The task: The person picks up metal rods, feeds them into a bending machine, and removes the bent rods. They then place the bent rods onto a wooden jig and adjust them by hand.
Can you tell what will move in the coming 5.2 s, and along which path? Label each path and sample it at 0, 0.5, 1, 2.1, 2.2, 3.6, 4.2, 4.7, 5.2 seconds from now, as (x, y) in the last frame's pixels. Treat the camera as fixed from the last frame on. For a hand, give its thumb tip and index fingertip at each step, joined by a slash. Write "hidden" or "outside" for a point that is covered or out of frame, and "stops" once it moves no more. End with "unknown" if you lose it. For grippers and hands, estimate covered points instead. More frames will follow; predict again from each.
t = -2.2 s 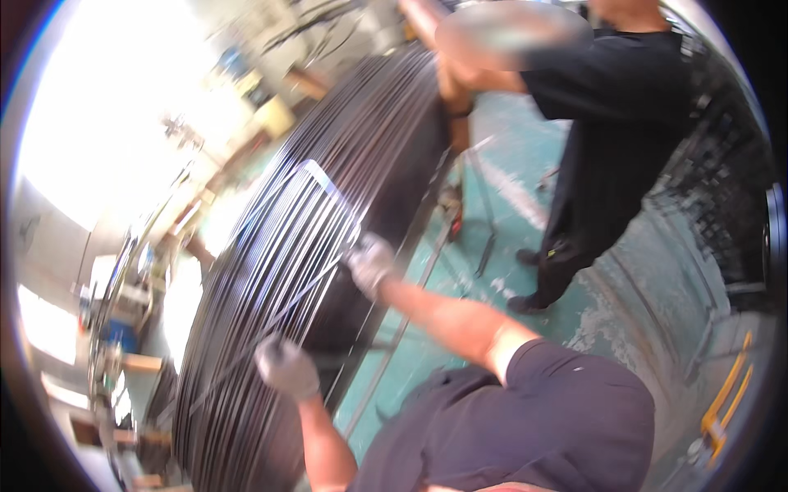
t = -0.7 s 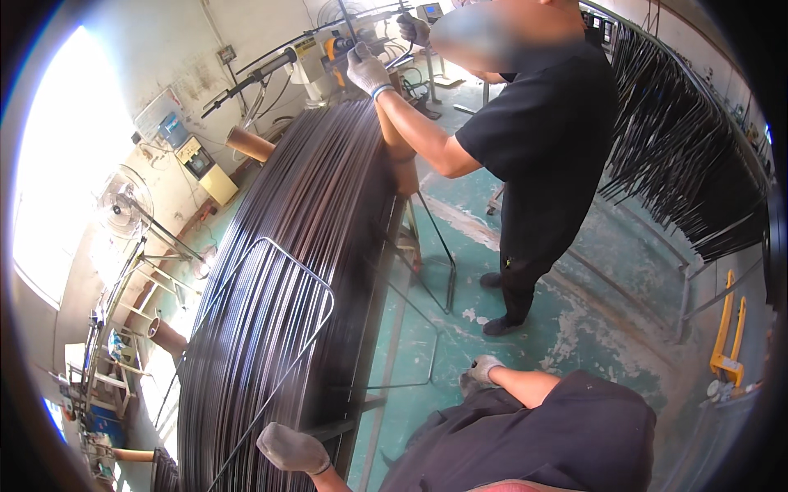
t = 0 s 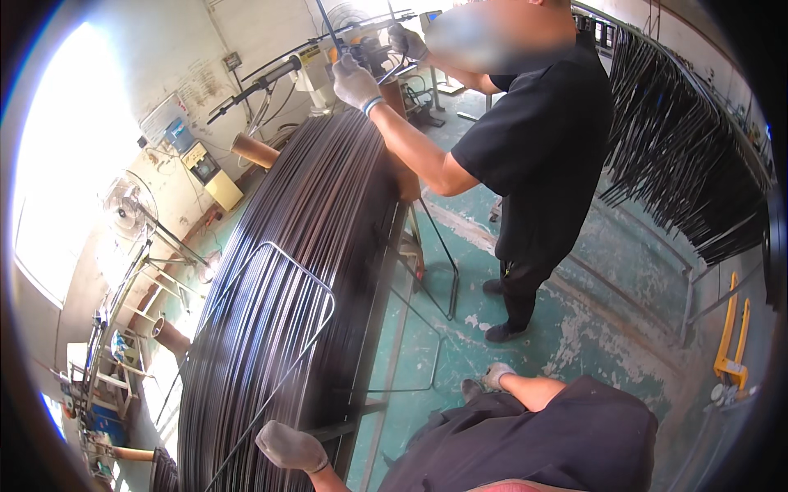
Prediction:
U-shaped bent metal rod: (303, 268) (303, 267) (304, 266) (295, 270) (292, 264) hidden (286, 223) stops
left hand: (274, 427)/(277, 426) (274, 427)/(275, 425) (276, 427)/(277, 426) (264, 418)/(260, 413) (262, 414)/(258, 410) (582, 320)/(575, 326) (556, 263)/(553, 269) (540, 237)/(539, 245) (495, 216)/(495, 223)
right hand: (481, 380)/(488, 376) (488, 379)/(495, 376) (487, 382)/(495, 378) (555, 406)/(559, 409) (558, 405)/(562, 407) (586, 200)/(586, 202) (512, 140)/(512, 139) (446, 117)/(442, 117) (390, 131)/(372, 129)

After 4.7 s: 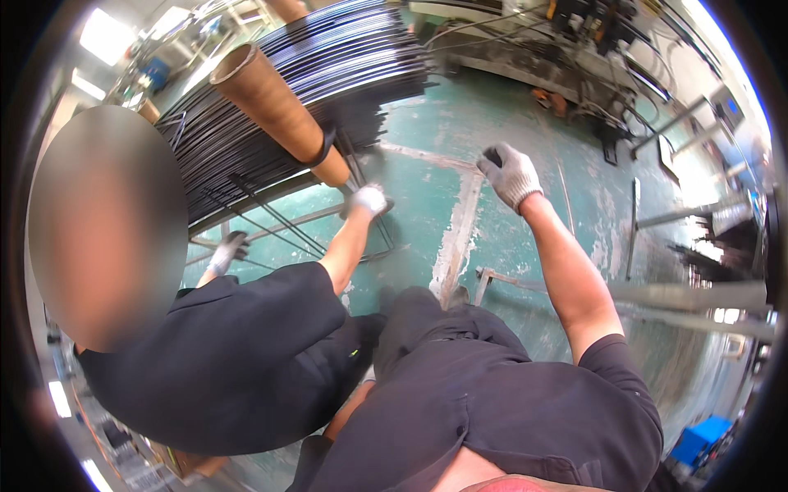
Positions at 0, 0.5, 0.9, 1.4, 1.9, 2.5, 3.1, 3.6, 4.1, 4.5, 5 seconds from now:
bundle of black metal rods: hidden hidden hidden (322, 87) (328, 76) (341, 75) (422, 78) (474, 75) (515, 81) (558, 96) (586, 22)
left hand: (390, 357)/(388, 356) (419, 290)/(417, 292) (424, 253)/(419, 257) (476, 223)/(473, 225) (480, 217)/(478, 219) (473, 216)/(472, 218) (467, 169)/(465, 171) (485, 70)/(477, 64) (554, 50)/(555, 50) (562, 36)/(564, 38) outside
right hand: (481, 164)/(487, 156) (365, 97)/(362, 70) (356, 89)/(351, 74) (347, 85)/(345, 85) (353, 75)/(358, 77) (371, 71)/(380, 77) (523, 64)/(527, 64) (588, 77)/(594, 69) (635, 75)/(635, 73) (666, 104)/(665, 92) (633, 56)/(630, 54)

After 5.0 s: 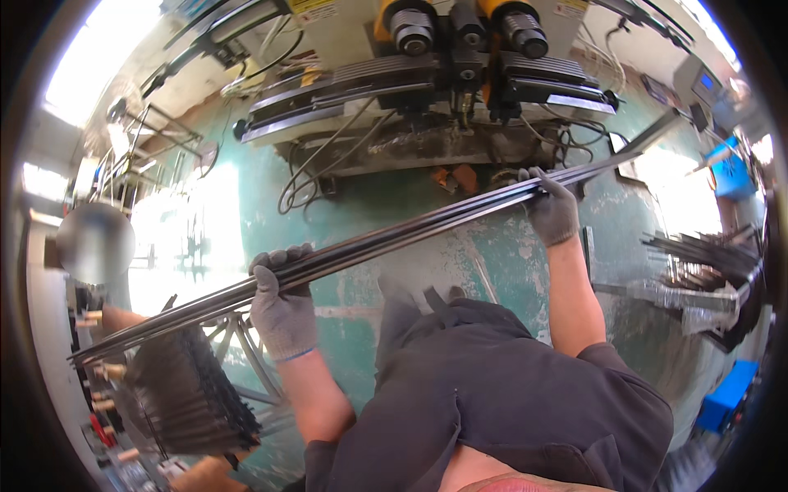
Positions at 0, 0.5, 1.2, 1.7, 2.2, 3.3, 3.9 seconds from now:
bundle of black metal rods: (400, 235) (369, 132) (425, 69) (447, 75) (452, 71) (406, 88) (367, 103)
left hand: (255, 271)/(267, 257) (187, 180)/(203, 174) (250, 108)/(259, 102) (284, 96)/(280, 92) (279, 107)/(280, 101) (280, 96)/(288, 90) (197, 139)/(208, 128)
right hand: (545, 176)/(539, 168) (520, 93)/(512, 95) (491, 56)/(484, 56) (492, 60)/(488, 64) (494, 63)/(488, 73) (490, 74)/(497, 78) (534, 95)/(538, 100)

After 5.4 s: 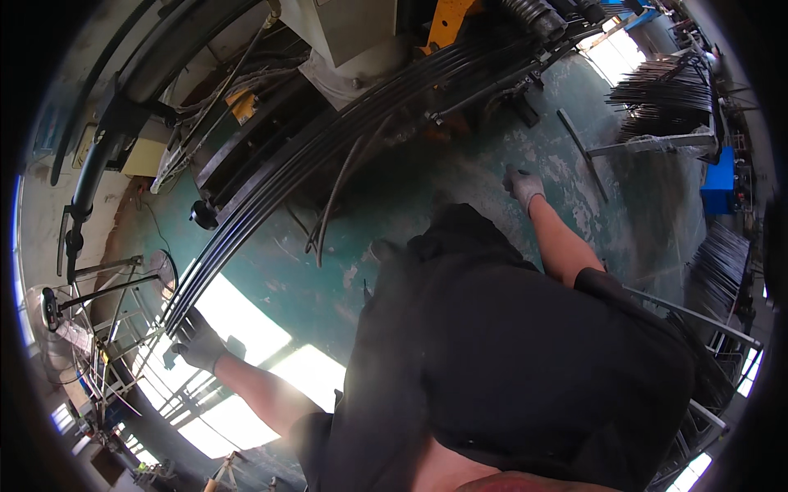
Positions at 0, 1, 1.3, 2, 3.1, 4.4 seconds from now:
bundle of black metal rods: (412, 80) (517, 26) (517, 26) (517, 26) (588, 16) (562, 16)
left hand: (176, 335)/(174, 315) (406, 194)/(409, 197) (389, 224)/(384, 225) (424, 196)/(429, 197) unknown
right hand: (511, 167)/(508, 182) (532, 124)/(535, 137) (548, 180)/(551, 193) (541, 142)/(542, 148) unknown

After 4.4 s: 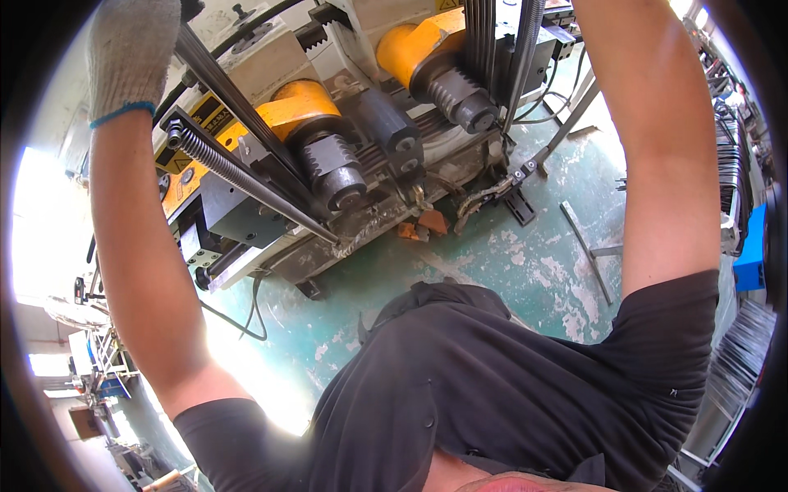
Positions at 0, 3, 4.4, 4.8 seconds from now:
bundle of black metal rods: (394, 154) (430, 351) outside outside
left hand: outside (230, 443)/(221, 435) outside outside
right hand: outside (348, 134)/(377, 117) outside outside

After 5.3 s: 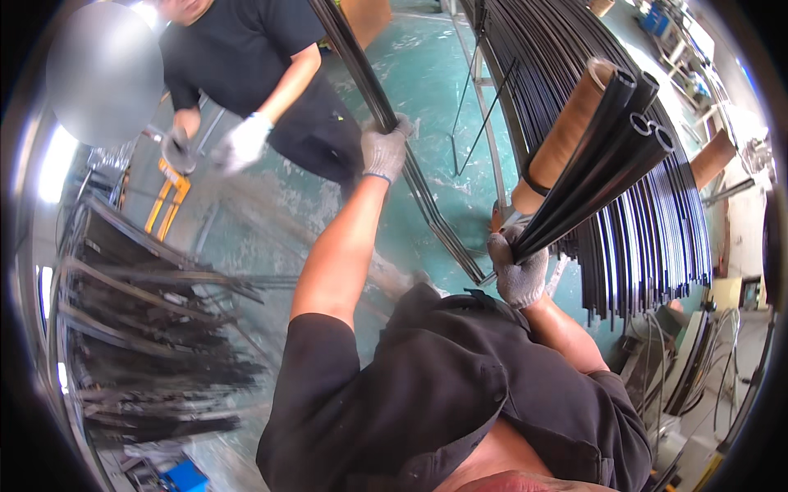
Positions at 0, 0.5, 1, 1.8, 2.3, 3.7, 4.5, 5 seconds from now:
bundle of black metal rods: (456, 255) (418, 147) (415, 76) (416, 75) (425, 51) (447, 41) stops
left hand: (407, 123)/(406, 123) (413, 62)/(413, 59) (418, 24)/(418, 22) (413, 44)/(413, 41) (428, 22)/(429, 20) (455, 23)/(457, 23) (465, 30)/(465, 31) (452, 27)/(450, 30)
right hand: (495, 238)/(502, 260) (455, 135)/(458, 153) (435, 75)/(441, 88) (450, 77)/(449, 86) (463, 58)/(459, 66) (463, 54)/(462, 61) (475, 63)/(478, 70) (454, 57)/(455, 62)

